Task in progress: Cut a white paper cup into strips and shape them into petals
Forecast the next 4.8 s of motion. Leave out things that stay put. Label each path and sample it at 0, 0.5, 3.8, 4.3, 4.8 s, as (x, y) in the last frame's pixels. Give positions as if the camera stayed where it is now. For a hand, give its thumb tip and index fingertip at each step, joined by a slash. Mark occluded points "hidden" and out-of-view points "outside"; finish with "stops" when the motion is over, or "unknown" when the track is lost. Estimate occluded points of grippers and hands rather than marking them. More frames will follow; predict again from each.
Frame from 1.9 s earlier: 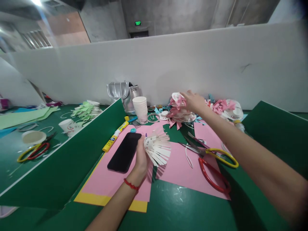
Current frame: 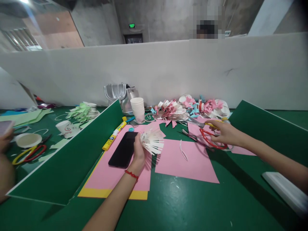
white paper cup cut into strips: (151, 141) (152, 141) (178, 156) (177, 156) (173, 146)
left hand: (141, 132)/(148, 131) (142, 132)/(149, 131) (172, 151)/(169, 149) (173, 150)/(174, 145) (164, 139)/(164, 138)

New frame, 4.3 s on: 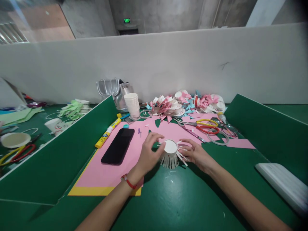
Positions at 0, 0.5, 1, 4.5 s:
white paper cup cut into strips: (171, 151) (166, 141) (172, 156) (172, 159)
left hand: (166, 145)/(167, 140) (157, 134)/(157, 134) (168, 142)/(171, 144) (168, 138)/(168, 149)
right hand: (180, 144)/(177, 143) (188, 143)/(187, 142) (173, 154)/(168, 151) (178, 150)/(176, 148)

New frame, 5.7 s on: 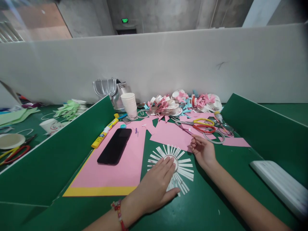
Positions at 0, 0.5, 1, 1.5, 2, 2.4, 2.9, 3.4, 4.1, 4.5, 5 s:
white paper cup cut into strips: (172, 166) (173, 165) (175, 161) (175, 160) (176, 161) (176, 161) (177, 161) (175, 160) (174, 159) (177, 161) (174, 167)
left hand: (179, 192)/(178, 167) (171, 179)/(178, 167) (172, 163)/(174, 165) (177, 163)/(174, 167) (171, 164)/(172, 168) (173, 165)/(173, 168) (177, 165)/(174, 167) (170, 162)/(170, 168) (170, 161)/(169, 166) (178, 168)/(172, 170) (174, 172)/(171, 173)
right hand: (193, 134)/(190, 131) (175, 142)/(173, 139) (172, 152)/(171, 150) (172, 152)/(172, 153) (182, 163)/(180, 167) (179, 166)/(181, 165) (180, 165)/(181, 164) (178, 163)/(179, 164) (175, 165)/(180, 164) (176, 169)/(171, 147) (177, 170)/(171, 161)

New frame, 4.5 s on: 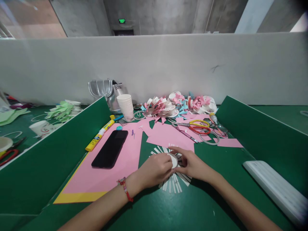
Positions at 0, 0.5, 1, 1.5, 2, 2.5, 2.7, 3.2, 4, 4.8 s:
white paper cup cut into strips: (173, 164) (171, 170) (172, 171) (173, 168) (174, 168) (173, 169) (172, 157) (169, 148) stops
left hand: (174, 170)/(168, 172) (171, 175)/(167, 176) (171, 176)/(169, 179) (164, 173)/(169, 181) (173, 172)/(173, 176) (170, 171)/(173, 176) (160, 154)/(159, 147) (166, 151)/(164, 146) (163, 151)/(153, 136) (166, 154)/(163, 142)
right hand: (173, 171)/(167, 149) (173, 173)/(167, 163) (176, 169)/(169, 162) (181, 160)/(178, 164) (180, 162)/(175, 167) (172, 173)/(164, 152) (173, 162)/(170, 143) (172, 157)/(173, 134) (175, 145)/(181, 142) (183, 141)/(177, 146)

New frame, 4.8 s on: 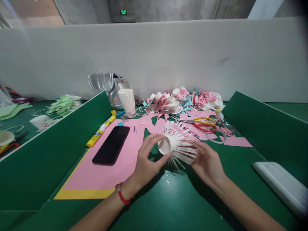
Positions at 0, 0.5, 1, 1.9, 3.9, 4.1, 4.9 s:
white paper cup cut into strips: (173, 144) (178, 149) (178, 151) (183, 155) (182, 156) (175, 144) (167, 141)
left hand: (170, 153)/(167, 139) (174, 161)/(174, 144) (173, 162)/(177, 146) (174, 166)/(179, 151) (169, 163)/(180, 154) (169, 158)/(174, 138) (170, 136)/(166, 143)

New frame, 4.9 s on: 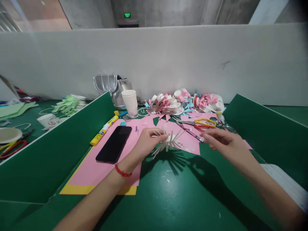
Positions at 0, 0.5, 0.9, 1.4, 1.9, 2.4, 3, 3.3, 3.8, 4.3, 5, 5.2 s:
white paper cup cut into strips: (168, 141) (174, 139) (170, 142) (171, 147) (170, 147) (172, 149) (167, 148) (168, 149) (172, 150) stops
left hand: (171, 136)/(167, 142) (173, 135)/(176, 140) (174, 146)/(172, 146) (173, 148)/(171, 153) (171, 148)/(169, 154) (175, 151)/(175, 155) (171, 146)/(168, 154) (171, 147)/(169, 154) (176, 152)/(175, 158) (172, 149)/(172, 155) (170, 148)/(169, 155) (173, 151)/(173, 157)
right hand: (197, 138)/(197, 138) (179, 137)/(181, 139) (172, 147)/(175, 148) (175, 149)/(175, 150) (176, 151)/(177, 155) (178, 151)/(180, 154) (179, 149)/(182, 154) (177, 153)/(177, 156) (181, 150)/(182, 153) (179, 148)/(184, 151) (175, 152)/(176, 152) (178, 150)/(178, 151)

